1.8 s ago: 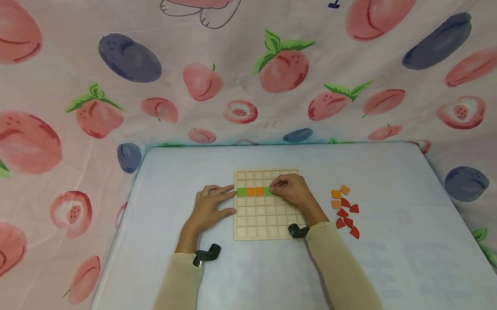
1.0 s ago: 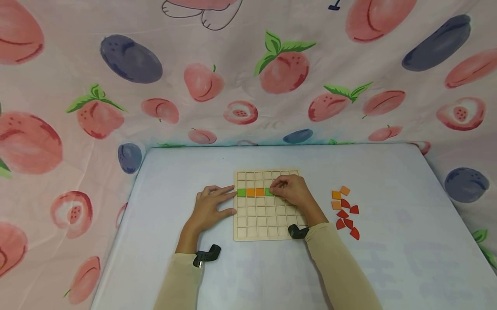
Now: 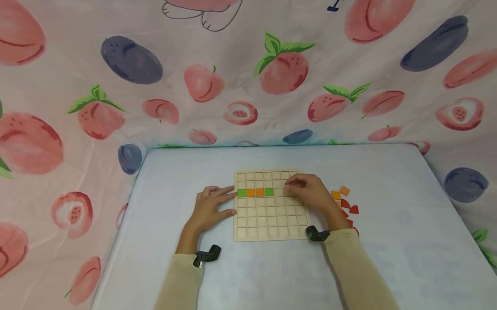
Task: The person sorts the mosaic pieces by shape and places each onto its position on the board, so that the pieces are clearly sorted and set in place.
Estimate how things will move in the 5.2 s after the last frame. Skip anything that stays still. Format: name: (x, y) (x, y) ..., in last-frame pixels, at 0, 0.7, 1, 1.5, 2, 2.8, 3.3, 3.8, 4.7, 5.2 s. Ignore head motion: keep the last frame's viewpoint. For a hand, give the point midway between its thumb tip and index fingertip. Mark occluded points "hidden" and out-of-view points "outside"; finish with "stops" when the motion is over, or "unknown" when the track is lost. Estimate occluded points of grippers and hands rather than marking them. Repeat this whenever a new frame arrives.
light orange square tile: (345, 190) (345, 190) (345, 190) (345, 190) (345, 191) (345, 191) (344, 192) (333, 188) (305, 186) (289, 187)
right hand: (286, 186) (322, 184) (337, 185) (348, 191) (348, 193) (349, 194) (347, 193) (337, 188) (305, 184) (290, 186)

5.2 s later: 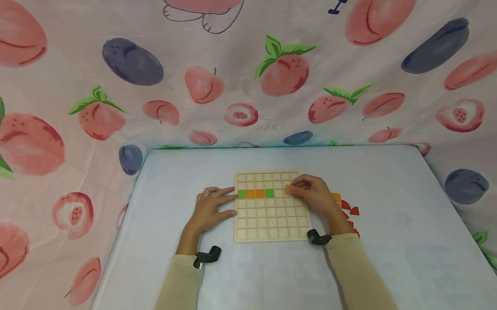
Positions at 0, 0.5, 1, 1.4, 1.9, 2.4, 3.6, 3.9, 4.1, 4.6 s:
light orange square tile: (289, 189) (280, 187) (278, 190) stops
right hand: (291, 187) (283, 185) (282, 186) (282, 187) (281, 189) (281, 190) (284, 191) (294, 190) (309, 188) (332, 192)

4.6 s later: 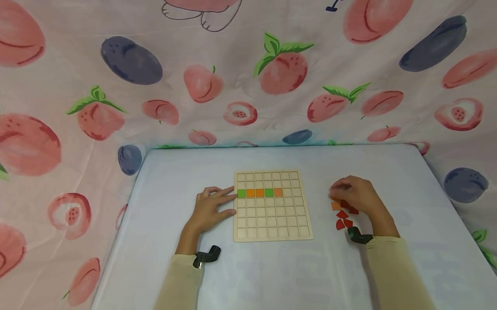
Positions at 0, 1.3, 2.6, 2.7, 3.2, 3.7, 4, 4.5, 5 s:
orange square tile: hidden (335, 194) (297, 190) (295, 191) (290, 191) stops
right hand: (332, 191) (335, 193) (298, 188) (296, 188) (290, 188) stops

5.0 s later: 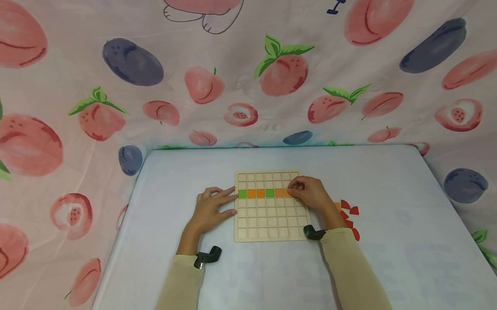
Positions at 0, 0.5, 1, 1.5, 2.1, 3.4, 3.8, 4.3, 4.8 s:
light orange square tile: (338, 205) (338, 205) (338, 205) (338, 205) (338, 205) (336, 206) (337, 206) (330, 202) (316, 191)
right hand: (289, 189) (290, 190) (289, 189) (293, 186) (319, 188) (335, 205) (336, 205) (331, 200) (316, 188)

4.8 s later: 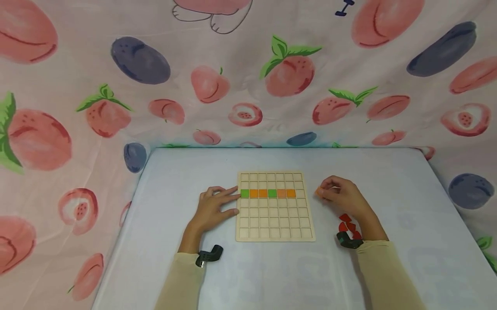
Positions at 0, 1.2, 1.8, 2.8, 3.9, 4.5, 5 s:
light orange square tile: (319, 193) (301, 192) stops
right hand: (319, 190) (303, 190) (301, 191) (302, 192) (342, 199) (351, 210) (354, 211)

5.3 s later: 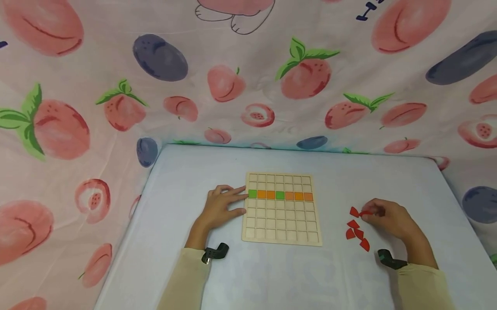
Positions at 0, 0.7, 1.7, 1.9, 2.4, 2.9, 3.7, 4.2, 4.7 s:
red quarter-circle tile: (366, 213) (343, 203) (276, 200) (268, 199) (255, 201) stops
right hand: (362, 214) (341, 202) (279, 198) (272, 198) (257, 198) (255, 200) (255, 201) (260, 202) (297, 195)

